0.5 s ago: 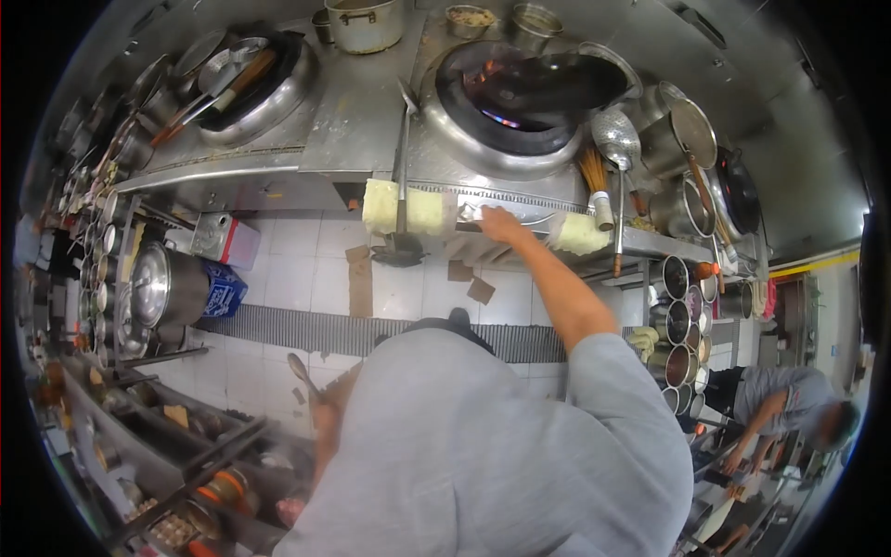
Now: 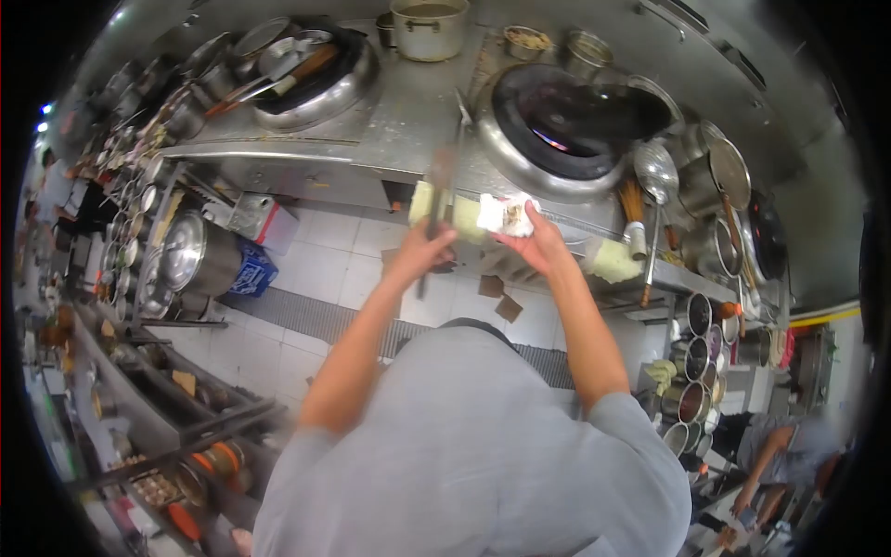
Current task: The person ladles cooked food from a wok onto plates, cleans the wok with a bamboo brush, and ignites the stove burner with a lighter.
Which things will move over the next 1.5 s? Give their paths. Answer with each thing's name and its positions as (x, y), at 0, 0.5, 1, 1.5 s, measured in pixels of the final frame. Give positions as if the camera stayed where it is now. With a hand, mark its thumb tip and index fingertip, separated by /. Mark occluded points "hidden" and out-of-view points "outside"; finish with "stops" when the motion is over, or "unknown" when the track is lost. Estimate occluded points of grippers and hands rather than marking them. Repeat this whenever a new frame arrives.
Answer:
metal tongs: (437, 202) (498, 214) (326, 277) (339, 348)
white wiping cloth: (505, 214) (535, 229) (556, 239) (521, 226)
left hand: (451, 233)/(442, 229) (482, 248)/(478, 239) (341, 312)/(338, 303) (352, 373)/(348, 371)
right hand: (531, 197)/(506, 197) (495, 229)/(477, 229) (553, 241)/(556, 228) (530, 231)/(531, 221)

